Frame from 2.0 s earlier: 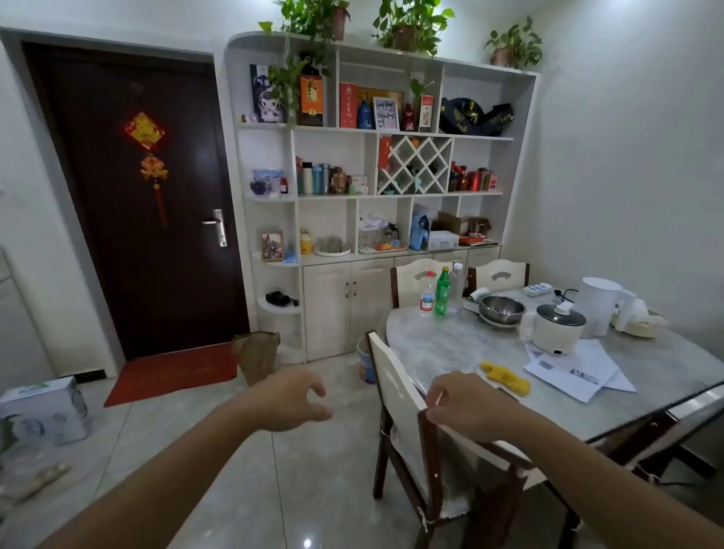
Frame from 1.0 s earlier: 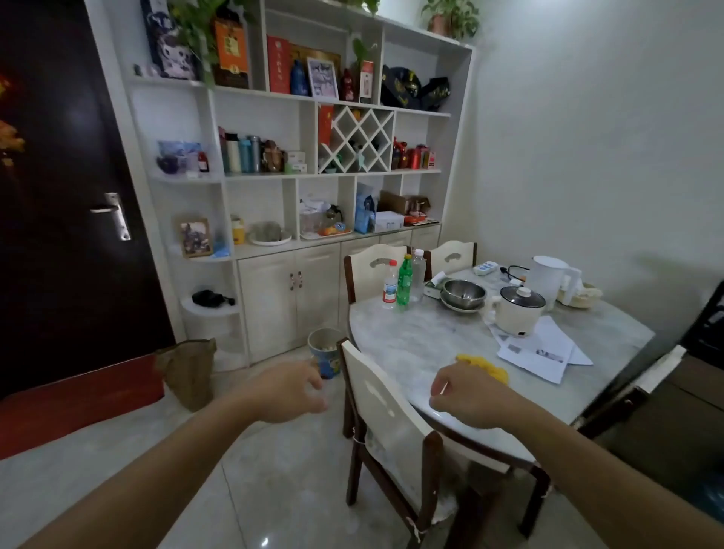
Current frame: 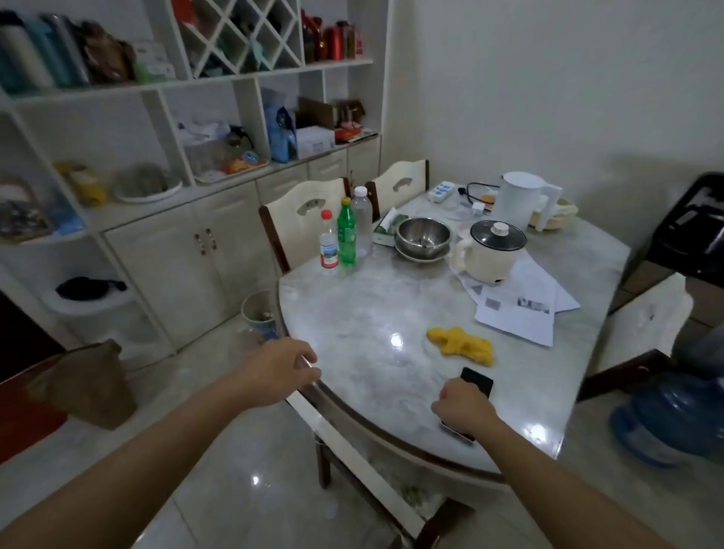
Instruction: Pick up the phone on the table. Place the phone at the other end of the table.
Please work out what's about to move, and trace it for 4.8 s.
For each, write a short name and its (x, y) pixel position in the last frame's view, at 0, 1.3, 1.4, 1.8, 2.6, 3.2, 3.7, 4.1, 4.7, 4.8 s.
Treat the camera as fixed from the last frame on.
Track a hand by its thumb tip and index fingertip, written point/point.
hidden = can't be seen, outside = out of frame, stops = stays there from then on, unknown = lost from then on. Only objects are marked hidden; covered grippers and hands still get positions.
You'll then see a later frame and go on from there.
black smartphone: (469, 398) (432, 368) (423, 354) (374, 285) (275, 161) (290, 142) (301, 134) (300, 130) (349, 134) (355, 135)
left hand: (322, 369)/(317, 365) (301, 271)/(306, 270) (301, 262)/(306, 261) (282, 223)/(289, 224) (235, 166)/(245, 167) (269, 149)/(277, 150) (287, 139)/(292, 141) (292, 135)/(298, 136) (338, 141)/(344, 143) (345, 141)/(351, 144)
right hand: (438, 406)/(451, 407) (412, 355)/(439, 372) (404, 344)/(432, 357) (360, 279)/(382, 290) (262, 162)/(277, 164) (278, 141)/(296, 142) (291, 136)/(305, 134) (291, 130)/(304, 130) (340, 136)/(353, 133) (346, 137)/(360, 134)

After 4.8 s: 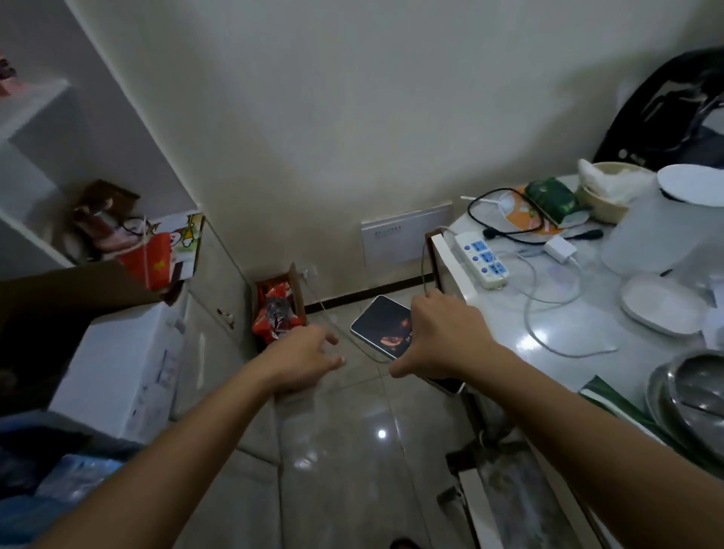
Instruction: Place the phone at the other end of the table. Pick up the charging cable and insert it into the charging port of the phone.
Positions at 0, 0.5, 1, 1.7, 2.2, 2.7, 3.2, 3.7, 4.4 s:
black smartphone: (405, 342) (395, 280) (463, 226) (534, 221) (589, 266) (582, 301) (585, 300) stops
white charging cable: (545, 304) (545, 304) (545, 304) (545, 304) (545, 304) (545, 304) (545, 304) (528, 299) (516, 301)
left hand: (346, 356)/(339, 339) (351, 290)/(352, 273) (413, 219)/(412, 217) (492, 198)/(494, 198) (527, 212)/(532, 214) (530, 232)/(531, 233) (529, 233)/(530, 235) (538, 256)/(539, 259) (554, 311)/(566, 316)
right hand: (387, 367)/(412, 326) (373, 299)/(412, 271) (444, 243)/(479, 224) (515, 232)/(552, 227) (565, 263)/(616, 283) (566, 286)/(598, 314) (567, 289)/(600, 314) (602, 334)/(622, 345) (559, 304)/(553, 304)

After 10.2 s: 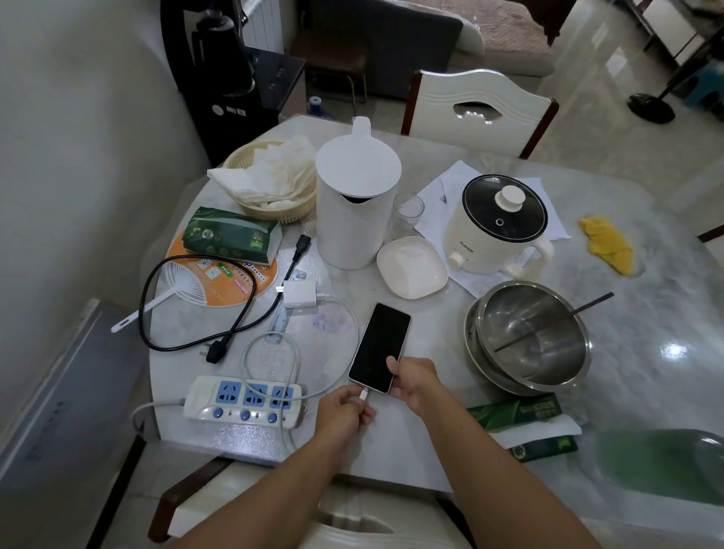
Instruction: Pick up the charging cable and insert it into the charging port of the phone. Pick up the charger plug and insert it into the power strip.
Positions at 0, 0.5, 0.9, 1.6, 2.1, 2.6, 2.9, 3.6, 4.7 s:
white charging cable: (310, 395) (310, 394) (310, 395) (311, 395) (352, 346) (321, 388) (321, 388) (321, 388) (278, 340)
white charger plug: (299, 293) (299, 293) (299, 293) (299, 293) (299, 293) (299, 293) (299, 293) (292, 290) (248, 234)
left hand: (358, 405)/(369, 394) (361, 408)/(371, 398) (358, 403)/(370, 396) (360, 400)/(374, 404) (353, 375)/(362, 388) (270, 354)/(267, 341) (263, 431)/(249, 349) (232, 423)/(228, 354) (215, 259)/(230, 280)
right hand: (385, 363)/(382, 362) (387, 364)/(384, 362) (386, 364)/(383, 362) (388, 366)/(384, 370) (396, 366)/(405, 373) (397, 360)/(405, 364) (327, 324)/(342, 315) (272, 302)/(302, 285) (230, 250)/(254, 207)

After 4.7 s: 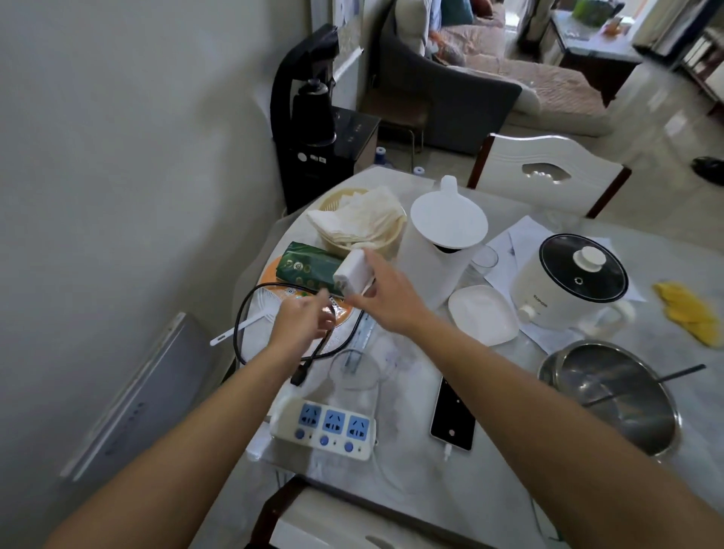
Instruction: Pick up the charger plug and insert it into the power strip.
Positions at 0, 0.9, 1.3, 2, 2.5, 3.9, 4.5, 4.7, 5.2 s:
white charging cable: (356, 371) (371, 356) (371, 369) (381, 376) (382, 375) (386, 389) stops
white charger plug: (353, 273) (340, 396) (346, 412) (357, 417) (367, 415) (358, 420) stops
left hand: (327, 292)/(336, 312) (341, 390)/(328, 382) (348, 411)/(333, 401) (371, 428)/(347, 421) (385, 418)/(371, 428) (355, 455)/(341, 436) (357, 457)/(345, 442) (360, 459)/(350, 447) (326, 419)/(323, 431)
right hand: (341, 286)/(360, 249) (358, 482)/(364, 407) (362, 468)/(366, 406) (367, 454)/(369, 406) (365, 455)/(367, 409) (382, 447)/(391, 401) (435, 432)/(437, 401) (440, 431)/(459, 398) (436, 443)/(476, 423)

